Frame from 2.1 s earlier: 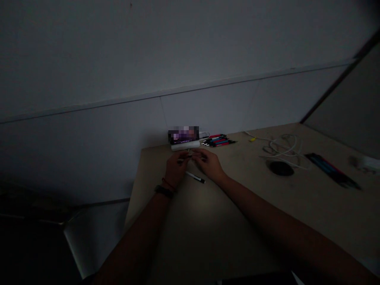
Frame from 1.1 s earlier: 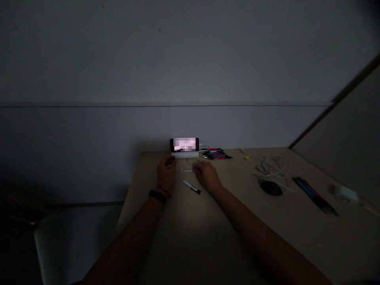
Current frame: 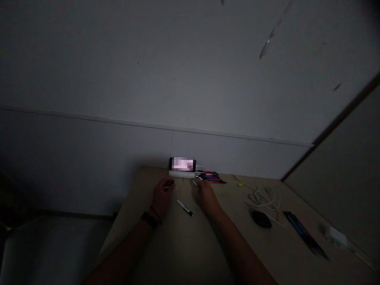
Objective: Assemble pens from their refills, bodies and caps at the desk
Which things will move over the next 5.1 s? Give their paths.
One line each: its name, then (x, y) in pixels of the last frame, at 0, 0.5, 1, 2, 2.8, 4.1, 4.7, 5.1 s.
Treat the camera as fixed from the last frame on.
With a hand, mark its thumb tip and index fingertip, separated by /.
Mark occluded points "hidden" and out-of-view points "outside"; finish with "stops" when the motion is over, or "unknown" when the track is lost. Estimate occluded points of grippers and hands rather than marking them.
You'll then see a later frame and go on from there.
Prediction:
thin white pen refill: (195, 183) (190, 185) (188, 186) (181, 192) (175, 185) (175, 186) (169, 187) (169, 187)
black pen grip section: (168, 186) (174, 194) (175, 195) (174, 196) (171, 193) (176, 196) (180, 189) (179, 189)
small metal pen tip: (183, 180) (183, 180) (183, 180) hidden hidden (190, 187) stops
left hand: (175, 185)/(174, 183) (180, 195)/(180, 187) (181, 196)/(182, 188) (181, 195)/(182, 187) (176, 188)/(177, 189) (179, 190)/(178, 191) (176, 186)/(174, 189) (176, 187)/(173, 189)
right hand: (199, 191)/(194, 187) (190, 186)/(189, 186) (189, 188)/(188, 188) (181, 195)/(180, 193) (183, 185)/(182, 180) (193, 189)/(191, 189) (189, 191)/(189, 191) (190, 190)/(191, 191)

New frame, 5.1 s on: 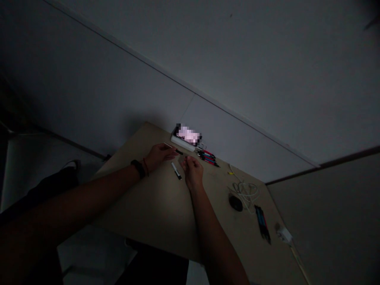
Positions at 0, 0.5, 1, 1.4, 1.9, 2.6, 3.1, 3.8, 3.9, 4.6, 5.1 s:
right hand: (188, 157)/(188, 158) (183, 159)/(184, 157) (183, 158)/(184, 157) (182, 158)/(184, 157) (184, 157)/(183, 158) (189, 155)/(182, 164) stops

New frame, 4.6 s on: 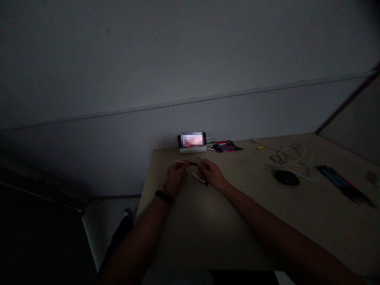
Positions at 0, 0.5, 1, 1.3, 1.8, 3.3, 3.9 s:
thin white pen refill: (181, 162) (185, 165) (185, 157) (177, 156) (178, 159) (194, 170) (194, 170)
black pen grip section: (193, 164) (196, 165) (193, 166) (185, 164) (176, 166) hidden hidden
white pen barrel with black end: (199, 179) (199, 179) (199, 179) (199, 179) (196, 178) (200, 167) (201, 167)
left hand: (190, 163)/(189, 164) (193, 165)/(191, 165) (191, 163)/(192, 163) (186, 161)/(186, 162) (182, 164)/(182, 167) (191, 172)/(195, 169) (191, 172)/(194, 169)
right hand: (197, 163)/(200, 170) (200, 159)/(203, 172) (194, 167)/(195, 176) (192, 172)/(193, 173) (192, 178)/(197, 179) (202, 166)/(196, 163) (200, 167)/(194, 164)

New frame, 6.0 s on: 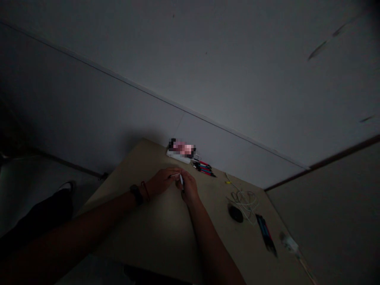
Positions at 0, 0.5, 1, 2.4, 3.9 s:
thin white pen refill: (175, 176) (172, 169) (172, 170) (172, 170) (169, 168)
left hand: (180, 176)/(182, 184) (175, 168)/(175, 175) (178, 175)/(179, 176) (174, 174)/(173, 176) (175, 171)/(173, 175)
right hand: (183, 170)/(178, 176) (180, 171)/(176, 176) (177, 172)/(172, 177) (175, 173)/(174, 180) (174, 175)/(174, 176)

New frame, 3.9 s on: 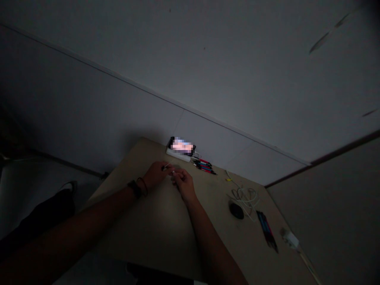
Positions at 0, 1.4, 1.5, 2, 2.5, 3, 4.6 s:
left hand: (174, 169)/(173, 173) (171, 164)/(172, 173) (171, 164)/(173, 171) (170, 164)/(172, 172) (168, 167)/(165, 173) (167, 168)/(164, 173) unknown

